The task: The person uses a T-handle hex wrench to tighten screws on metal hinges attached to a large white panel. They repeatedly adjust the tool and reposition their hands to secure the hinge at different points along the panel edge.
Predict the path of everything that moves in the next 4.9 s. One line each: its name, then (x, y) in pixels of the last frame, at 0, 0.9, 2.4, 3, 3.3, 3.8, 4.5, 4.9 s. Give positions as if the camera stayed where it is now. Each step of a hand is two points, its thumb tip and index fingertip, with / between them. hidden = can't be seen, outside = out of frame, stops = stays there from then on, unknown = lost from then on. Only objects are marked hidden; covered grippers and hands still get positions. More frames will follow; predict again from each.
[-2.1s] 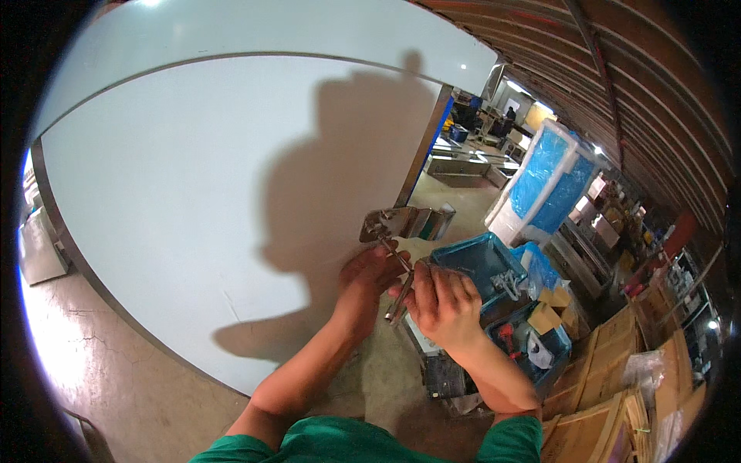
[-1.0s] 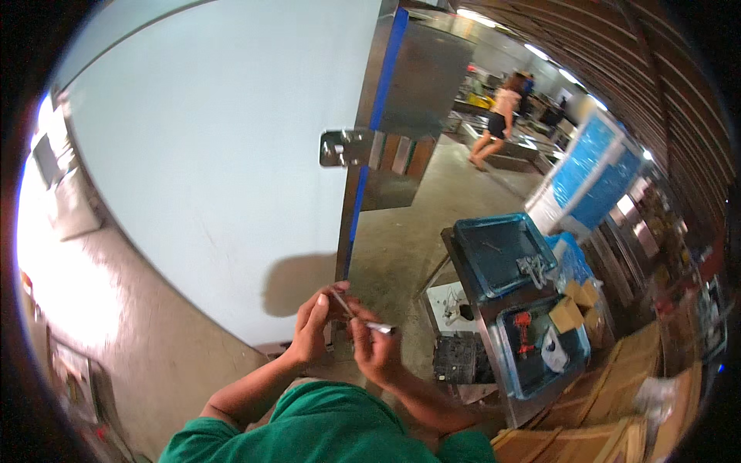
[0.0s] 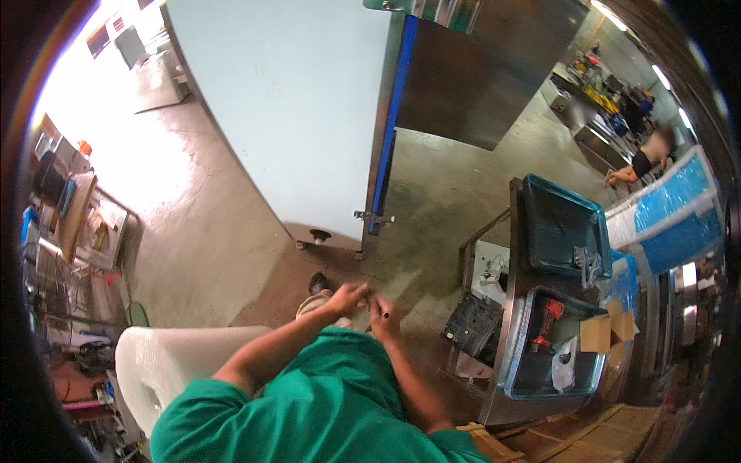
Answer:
Y-shaped metal hex socket wrench: (380, 308) (365, 306) (331, 166) (443, 78) (447, 77) (443, 74) (450, 82) (456, 70)
left hand: (366, 286)/(371, 296) (351, 300)/(352, 311) (260, 287)/(259, 293) (253, 277)/(254, 284) (259, 278)/(259, 285) (258, 271)/(258, 277) (258, 267)/(257, 273) (274, 263)/(274, 268)
right hand: (372, 299)/(371, 306) (349, 309)/(353, 306) (326, 144)/(335, 137) (439, 56)/(447, 44) (443, 57)/(448, 43) (445, 61)/(448, 40) (456, 68)/(464, 50) (453, 50)/(437, 57)

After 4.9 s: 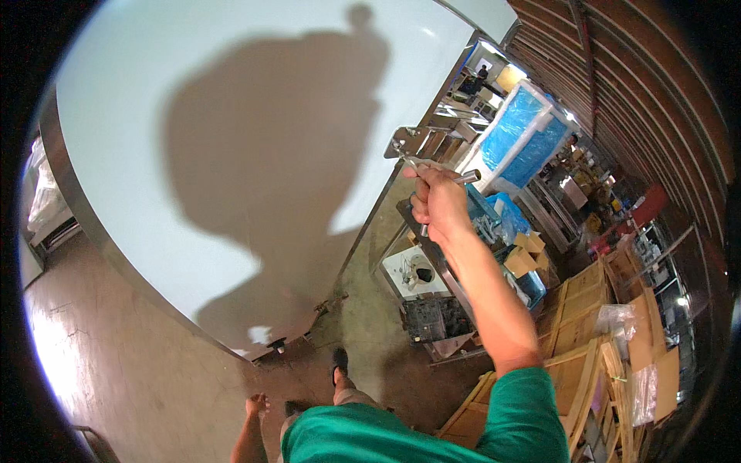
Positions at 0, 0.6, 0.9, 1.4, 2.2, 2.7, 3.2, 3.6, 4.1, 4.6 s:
Y-shaped metal hex socket wrench: (432, 188) (427, 230) (422, 223) (425, 221) (412, 197) (418, 201) (436, 200) (440, 198) (388, 340) (359, 385)
left hand: (264, 395)/(266, 399) (349, 266)/(356, 259) (398, 179)/(410, 188) (399, 181)/(412, 176) (398, 180)/(402, 164) (384, 166)/(405, 169) (403, 167)/(418, 171) (414, 164)/(429, 175) (390, 314)/(395, 326) (344, 365)/(352, 375)
right hand: (422, 169)/(408, 177) (412, 210)/(411, 189) (411, 197)/(412, 166) (425, 201)/(418, 168) (391, 197)/(392, 177) (417, 223)/(432, 189) (428, 201)/(441, 200) (452, 191)/(435, 217) (384, 344)/(389, 339) (358, 392)/(357, 374)

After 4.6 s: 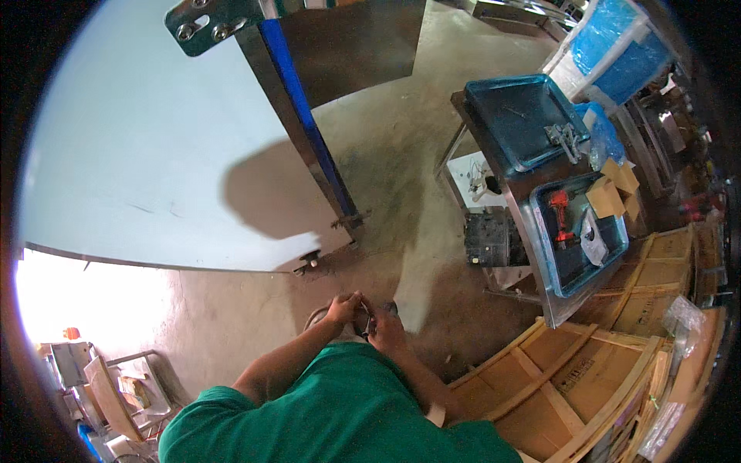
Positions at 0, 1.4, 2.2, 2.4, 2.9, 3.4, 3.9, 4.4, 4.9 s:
Y-shaped metal hex socket wrench: (369, 318) (379, 205) (383, 218) (381, 216) (393, 234) (354, 246) (354, 242) stops
left hand: (358, 293)/(366, 304) (346, 214)/(339, 207) (350, 221)/(363, 210) (348, 220)/(358, 208) (341, 223)/(348, 210) (350, 210)/(361, 196) (355, 206)/(361, 197) stops
right hand: (367, 326)/(369, 305) (367, 207)/(374, 187) (367, 213)/(377, 203) (364, 213)/(376, 200) (385, 228)/(386, 220) (351, 237)/(350, 229) (357, 235)/(350, 223) (352, 239)/(351, 233) (358, 235)/(354, 221)

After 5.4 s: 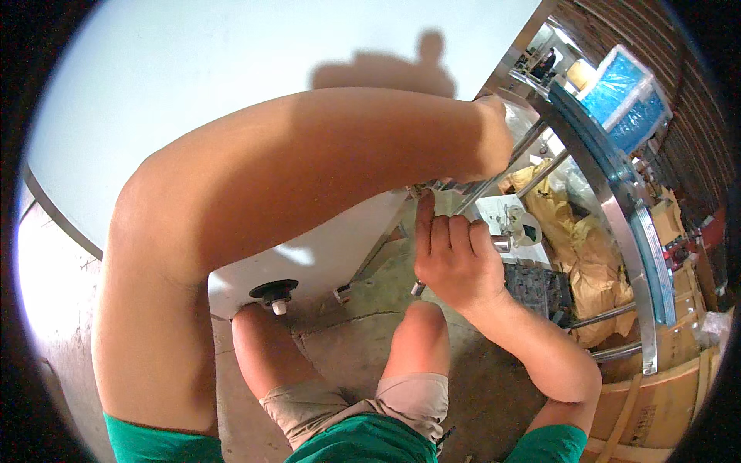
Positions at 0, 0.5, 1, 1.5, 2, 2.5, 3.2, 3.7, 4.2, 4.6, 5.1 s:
right hand: (441, 233)/(435, 194) (424, 216)/(407, 220) (424, 229)/(411, 225) (446, 257)/(440, 217) (437, 249)/(432, 209) (438, 251)/(434, 211) (429, 243)/(424, 210) (456, 224)/(433, 224) (452, 253)/(447, 225) (424, 242)/(415, 245) (440, 227)/(444, 237)

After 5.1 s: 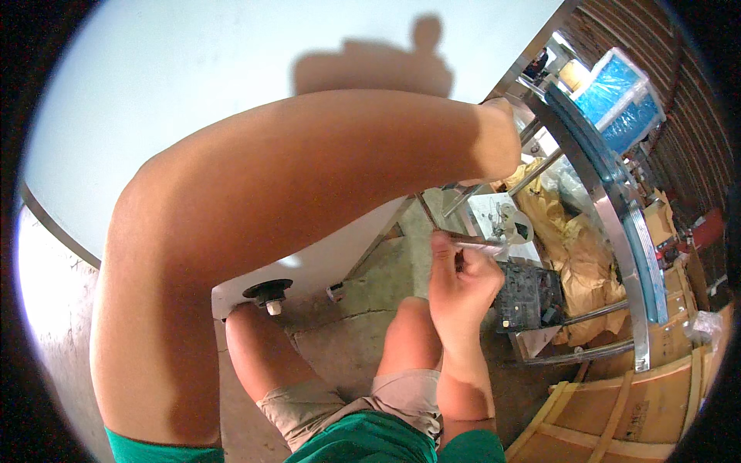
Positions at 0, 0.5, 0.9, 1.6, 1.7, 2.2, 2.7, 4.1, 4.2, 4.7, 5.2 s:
left hand: (453, 171)/(457, 157) (450, 170)/(456, 158) (451, 170)/(454, 160) (452, 171)/(455, 156) (450, 171)/(457, 155) (451, 150)/(466, 139) (445, 164)/(455, 154) (440, 160)/(445, 144) (439, 161)/(443, 145) (442, 160)/(446, 145) (439, 155)/(442, 138)
right hand: (441, 227)/(445, 237) (452, 256)/(424, 238) (430, 255)/(434, 250) (473, 230)/(441, 254) (455, 244)/(435, 257) (460, 229)/(449, 258) (433, 254)/(442, 247) (463, 219)/(440, 228) (463, 219)/(444, 221) (431, 231)/(459, 207) (421, 241)/(444, 227)

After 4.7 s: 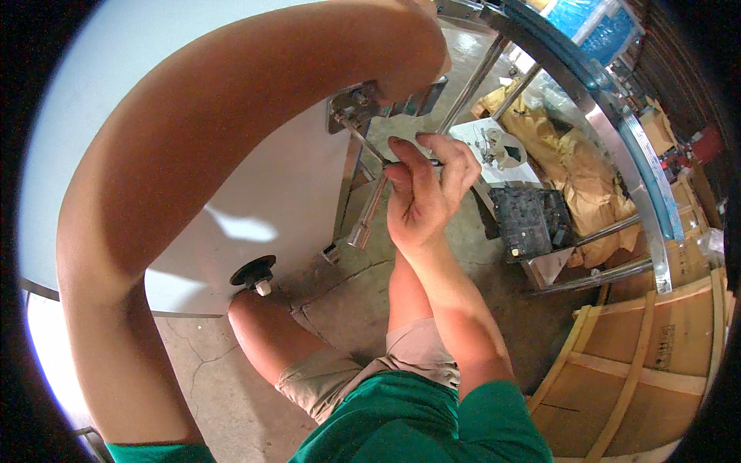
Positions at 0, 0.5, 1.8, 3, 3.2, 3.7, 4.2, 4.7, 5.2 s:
Y-shaped metal hex socket wrench: (388, 167) (386, 168) (386, 163) (383, 165) (381, 167) (410, 239) (404, 203) (391, 195) (402, 191)
left hand: (382, 87)/(386, 71) (377, 82)/(380, 65) (384, 82)/(383, 67) (377, 91)/(383, 63) (379, 88)/(385, 63) (391, 92)/(398, 73) (349, 172)/(366, 175) (352, 139)/(370, 147) (362, 137)/(385, 149)
right hand: (386, 166)/(410, 132) (376, 180)/(403, 159) (397, 153)/(362, 176) (398, 142)/(373, 185) (409, 149)/(372, 178) (438, 212)/(382, 222) (382, 191)/(385, 159) (389, 170)/(375, 129) (401, 163)/(387, 134)

